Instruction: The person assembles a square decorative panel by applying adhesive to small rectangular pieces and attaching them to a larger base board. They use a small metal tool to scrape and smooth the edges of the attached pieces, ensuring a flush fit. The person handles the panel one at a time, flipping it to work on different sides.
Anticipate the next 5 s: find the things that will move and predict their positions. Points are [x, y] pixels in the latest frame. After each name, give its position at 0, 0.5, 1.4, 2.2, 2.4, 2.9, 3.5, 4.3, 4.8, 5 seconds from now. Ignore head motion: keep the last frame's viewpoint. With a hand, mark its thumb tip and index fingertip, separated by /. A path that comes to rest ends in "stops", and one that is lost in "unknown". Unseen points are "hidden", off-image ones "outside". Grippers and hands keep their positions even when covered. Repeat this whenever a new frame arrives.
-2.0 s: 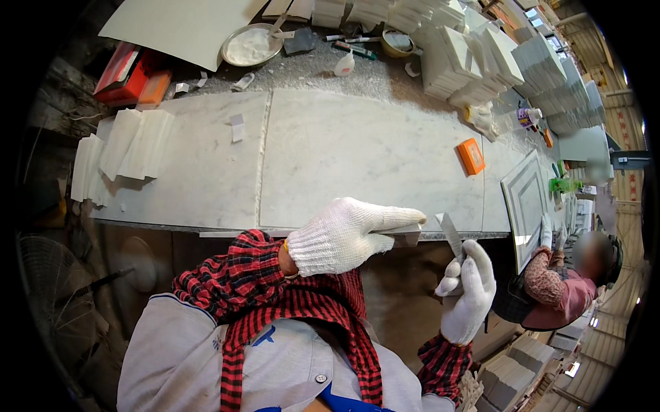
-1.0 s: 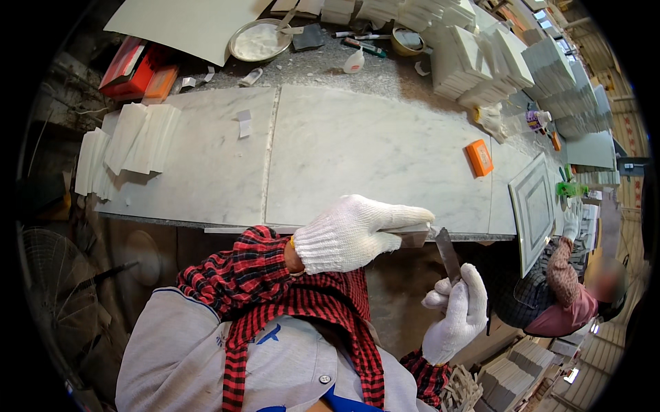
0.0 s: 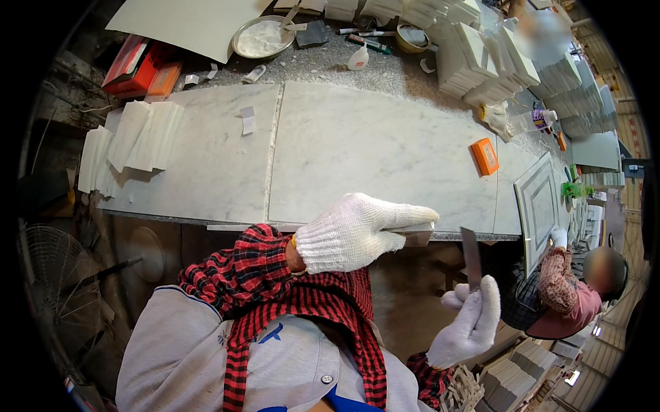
square marble panel with grey inlay: [416, 236] [237, 228] [268, 230] [294, 232] stops
flat metal scraper blade: [471, 256] [433, 125] [278, 29] hidden hidden hidden hidden hidden hidden hidden
small translucent glue squeeze bottle: [359, 59] [359, 59] hidden [392, 73] [459, 147] [464, 276] stops
left hand: [396, 243]/[429, 215] [398, 241]/[433, 220] [401, 245]/[437, 222] [403, 249]/[432, 237] [397, 249]/[430, 231] [392, 253]/[421, 232] [391, 254]/[422, 234] [390, 255]/[423, 233] [392, 256]/[424, 217] [390, 254]/[424, 209]
right hand: [477, 295]/[486, 275] [469, 140]/[458, 129] [292, 40]/[292, 37] [392, 83]/[388, 74] [453, 154]/[450, 142] [469, 284]/[459, 264] [469, 277]/[461, 263] stops

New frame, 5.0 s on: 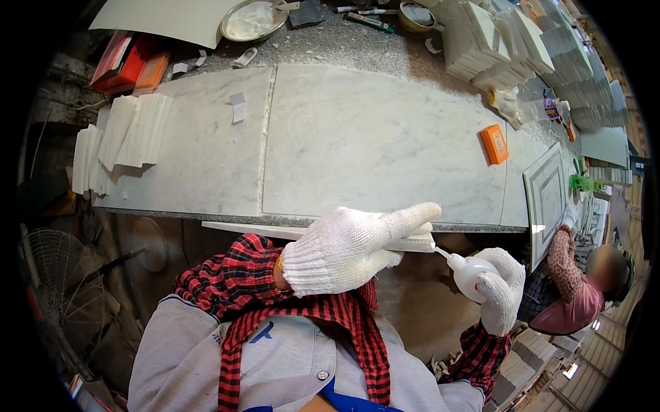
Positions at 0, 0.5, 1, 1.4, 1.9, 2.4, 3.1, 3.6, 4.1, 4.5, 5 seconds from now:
flat metal scraper blade: hidden hidden hidden hidden hidden hidden [268, 15] [268, 15] [269, 24] [264, 29] [292, 19]
small translucent glue squeeze bottle: [472, 277] [474, 275] [476, 274] [473, 276] [495, 223] [423, 90] [412, 65] hidden hidden hidden hidden
left hand: [391, 255]/[430, 208] [391, 253]/[428, 190] [389, 255]/[427, 186] [390, 253]/[426, 187] [388, 248]/[425, 184] [386, 228]/[426, 172] [399, 228]/[431, 173] [393, 233]/[434, 189] [412, 249]/[445, 215] [415, 249]/[447, 216] [412, 251]/[441, 216]
right hand: [476, 281]/[469, 264] [478, 278]/[472, 261] [478, 279]/[475, 261] [478, 279]/[473, 262] [500, 220]/[488, 202] [417, 98]/[419, 91] [409, 70]/[413, 62] [330, 48]/[334, 36] [282, 23]/[281, 23] [283, 23]/[280, 21] [327, 17]/[317, 16]

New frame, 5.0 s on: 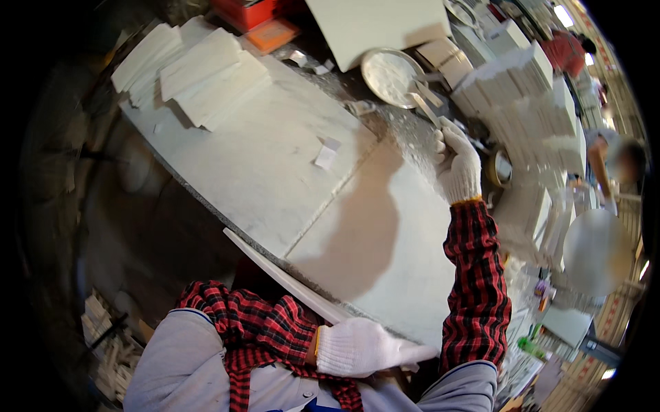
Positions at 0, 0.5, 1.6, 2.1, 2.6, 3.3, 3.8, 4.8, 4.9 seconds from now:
square marble panel with grey inlay: [309, 299] [331, 310] [329, 312] [330, 313] [328, 313] [327, 310] stops
flat metal scraper blade: [425, 110] [474, 314] [423, 371] [425, 373] [425, 374] [422, 371] [439, 346] [414, 343] [415, 343]
left hand: [397, 360]/[433, 350] [387, 350]/[429, 342] [383, 347]/[427, 333] [384, 350]/[429, 335] [382, 351]/[428, 334] [381, 346]/[429, 329] [383, 346]/[436, 316] [391, 343]/[442, 319] [390, 343]/[442, 321]
right hand: [449, 130]/[440, 120] [483, 331]/[479, 316] [430, 388]/[436, 376] [427, 393]/[436, 379] [428, 394]/[437, 381] [431, 386]/[433, 374] [457, 356]/[455, 345] [441, 329]/[432, 322] [441, 328]/[432, 321]

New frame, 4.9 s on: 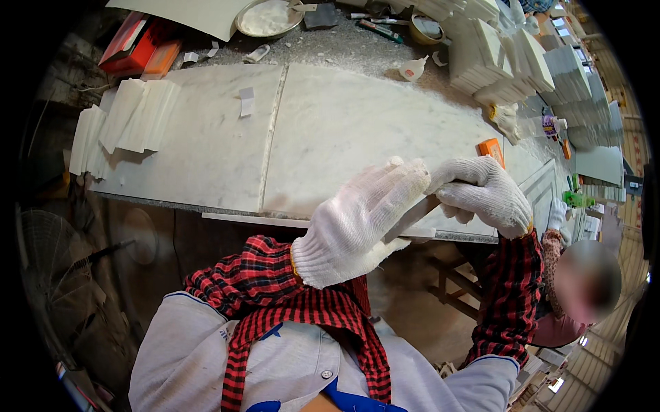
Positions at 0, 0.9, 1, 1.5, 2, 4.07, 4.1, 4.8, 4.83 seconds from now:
square marble panel with grey inlay: [294, 224] [295, 223] [295, 223] [387, 234] [378, 238] [326, 227] [326, 228] [330, 225] [330, 224]
flat metal scraper blade: [411, 217] [463, 239] [489, 220] [423, 229] [420, 214] [438, 179] [439, 178] [442, 168] [443, 167]
left hand: [398, 238]/[422, 173] [394, 241]/[422, 178] [396, 243]/[422, 178] [391, 241]/[419, 181] [391, 243]/[395, 214] [335, 237]/[330, 173] [295, 229]/[276, 174] [271, 231]/[270, 223] [268, 232]/[266, 223]
right hand: [440, 190]/[427, 189] [492, 200]/[479, 200] [513, 190]/[500, 187] [438, 258]/[425, 238] [436, 251]/[421, 226] [447, 205]/[451, 187] [447, 206]/[451, 188] [456, 194]/[455, 176] [457, 192]/[456, 174]

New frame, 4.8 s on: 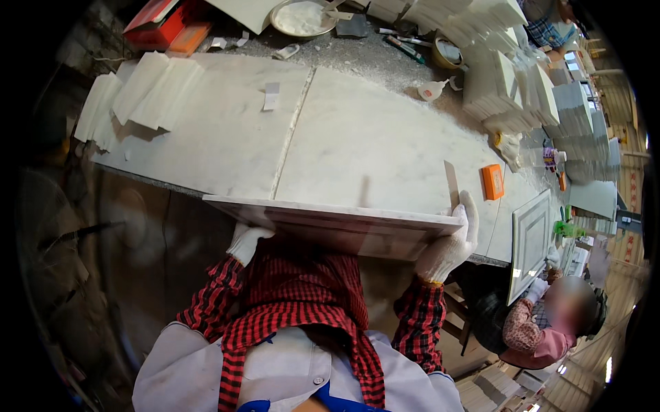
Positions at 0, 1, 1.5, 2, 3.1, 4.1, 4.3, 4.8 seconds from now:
square marble panel with grey inlay: [335, 229] [325, 205] [302, 206] [382, 202] [382, 202] [425, 223] [414, 226] [405, 221]
flat metal scraper blade: [452, 184] [430, 158] [441, 149] [439, 185] [443, 188] [436, 198] [435, 201] [433, 215]
left hand: [268, 231]/[268, 221] [213, 208]/[209, 177] [216, 203]/[209, 172] [345, 139]/[339, 134] [347, 142]/[332, 149] [424, 216]/[416, 169] [407, 220]/[410, 181] [404, 208]/[406, 173]
right hand: [463, 209]/[462, 192] [444, 182]/[431, 166] [459, 168]/[443, 158] [462, 167]/[446, 168] [467, 172]/[451, 170] [452, 225]/[426, 205] [453, 227]/[427, 209] [444, 234]/[430, 229]

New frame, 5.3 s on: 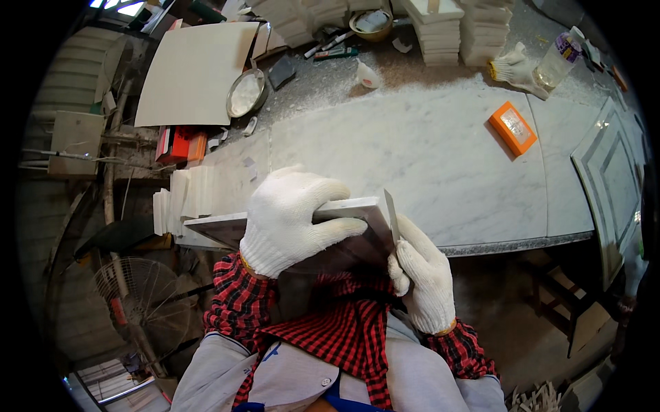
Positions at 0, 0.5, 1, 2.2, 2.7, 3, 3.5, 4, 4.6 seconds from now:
square marble panel with grey inlay: [330, 252] [327, 251] [325, 251] [304, 238] [310, 237] [320, 245] [315, 259] [304, 238] [310, 232]
flat metal scraper blade: [392, 215] [386, 195] [386, 192] [399, 149] [376, 144] [344, 131] [268, 163] [253, 129] [260, 123]
left hand: [357, 223]/[339, 196] [361, 227]/[330, 210] [360, 228]/[327, 214] [197, 210]/[184, 201] [221, 239]/[233, 237] [239, 257]/[259, 252] [266, 274]/[280, 272] [272, 261]/[281, 268] [281, 257]/[300, 247]
right hand: [401, 244]/[389, 220] [392, 225]/[383, 200] [399, 218]/[386, 198] [393, 183]/[396, 161] [384, 174]/[380, 157] [354, 169]/[357, 147] [280, 194]/[286, 174] [261, 158]/[270, 141] [269, 148]/[278, 129]

